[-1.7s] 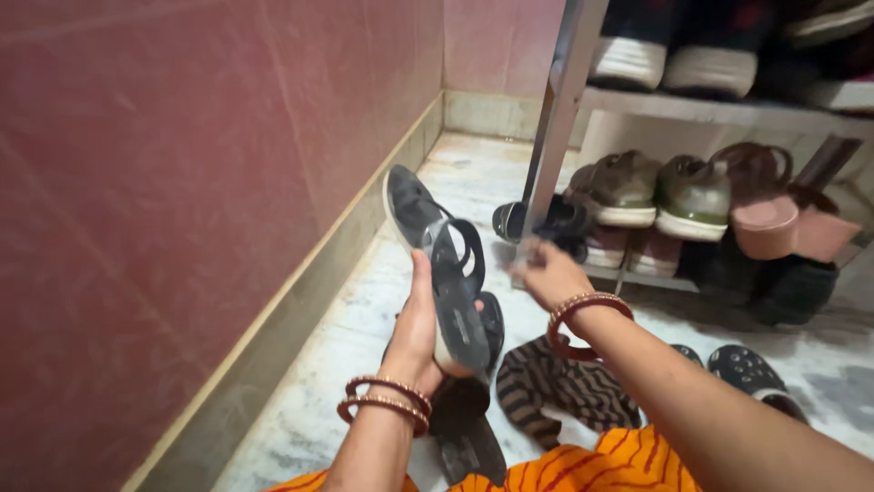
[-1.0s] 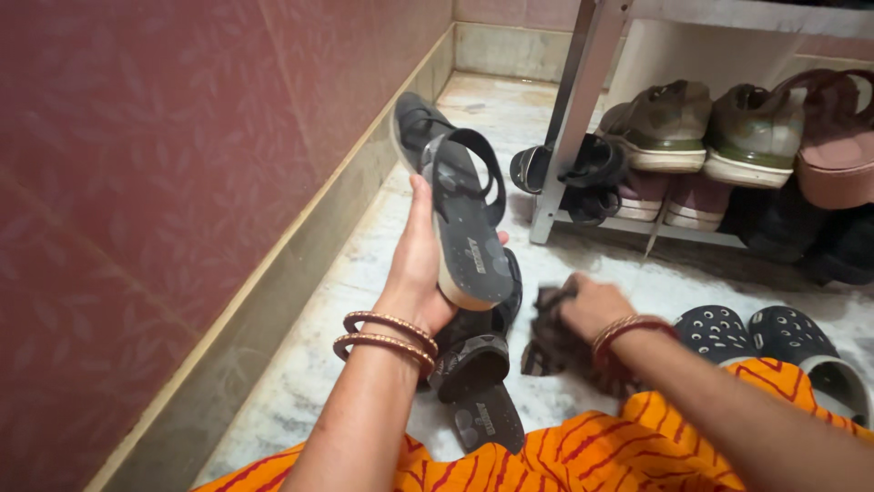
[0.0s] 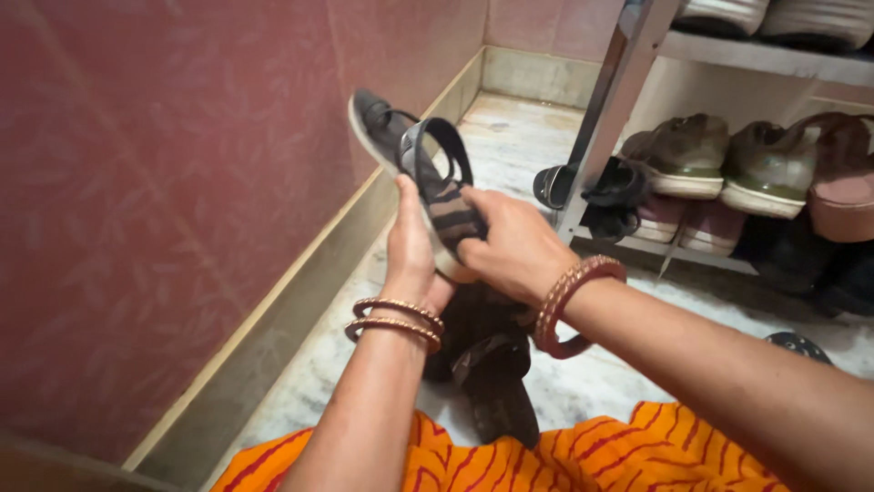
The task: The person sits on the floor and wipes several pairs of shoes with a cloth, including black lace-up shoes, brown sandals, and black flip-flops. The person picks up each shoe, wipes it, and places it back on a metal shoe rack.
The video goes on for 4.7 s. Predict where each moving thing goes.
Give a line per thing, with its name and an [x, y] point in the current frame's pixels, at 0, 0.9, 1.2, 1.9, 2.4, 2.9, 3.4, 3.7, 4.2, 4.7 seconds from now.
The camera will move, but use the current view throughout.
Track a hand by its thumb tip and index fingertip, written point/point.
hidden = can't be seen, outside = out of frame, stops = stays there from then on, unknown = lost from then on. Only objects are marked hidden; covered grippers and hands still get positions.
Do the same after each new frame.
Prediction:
black strappy sandal: [419, 171] [432, 168] [432, 173] [519, 159] [491, 175] [542, 218] [590, 380] stops
black strappy sandal: [494, 366] [494, 366] [494, 366] [494, 366] [494, 366] [494, 366] [494, 366] [502, 334] [514, 266] [431, 271]
brown and black striped cloth: [457, 219] [462, 236] [550, 256] [518, 24] [555, 112] [618, 221] [699, 230] [664, 229] [608, 174] [489, 220]
left hand: [398, 175]/[458, 180] [414, 178]/[473, 186] [405, 162]/[468, 188] [536, 183]/[507, 165] [492, 185]/[509, 191] [557, 243]/[550, 271] [592, 318]/[567, 263] [490, 282]/[450, 277] [446, 188]/[497, 224] [404, 159]/[535, 185]
right hand: [465, 240]/[456, 205] [491, 251]/[471, 215] [548, 210]/[520, 186] [527, 6]/[545, 12] [532, 75]/[536, 59] [612, 162]/[622, 169] [683, 160]/[696, 160] [614, 177]/[640, 161] [559, 130]/[588, 91] [475, 158]/[482, 138]

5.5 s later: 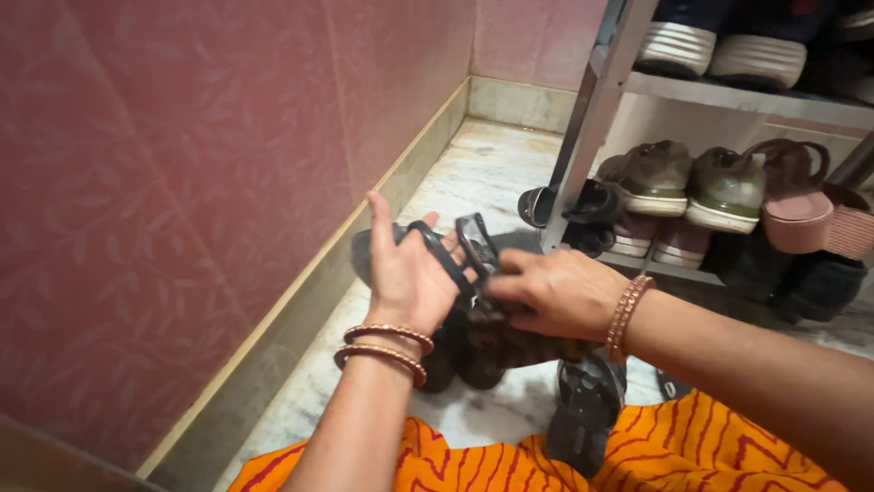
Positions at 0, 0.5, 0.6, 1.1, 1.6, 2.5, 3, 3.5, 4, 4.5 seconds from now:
black strappy sandal: [464, 260] [475, 277] [482, 291] [488, 286] [429, 283] [427, 295] [438, 290] [448, 293] [526, 278] [671, 227]
brown and black striped cloth: [516, 325] [503, 189] [485, 231] [515, 217] [480, 251] [486, 274] [537, 274] [518, 303] [579, 335] [715, 151]
left hand: [365, 197]/[438, 215] [524, 272]/[491, 271] [539, 281]/[512, 263] [512, 227]/[494, 245] [418, 196]/[422, 219] [427, 205]/[427, 208] [420, 203]/[425, 198] [444, 211]/[455, 197] [560, 203]/[540, 192] [661, 245]/[608, 213]
right hand: [518, 316]/[493, 290] [494, 176]/[480, 149] [471, 225]/[443, 212] [484, 170]/[486, 140] [482, 272]/[480, 231] [489, 276]/[470, 235] [529, 250]/[512, 216] [515, 271]/[488, 235] [578, 294]/[561, 260] [772, 87]/[770, 52]

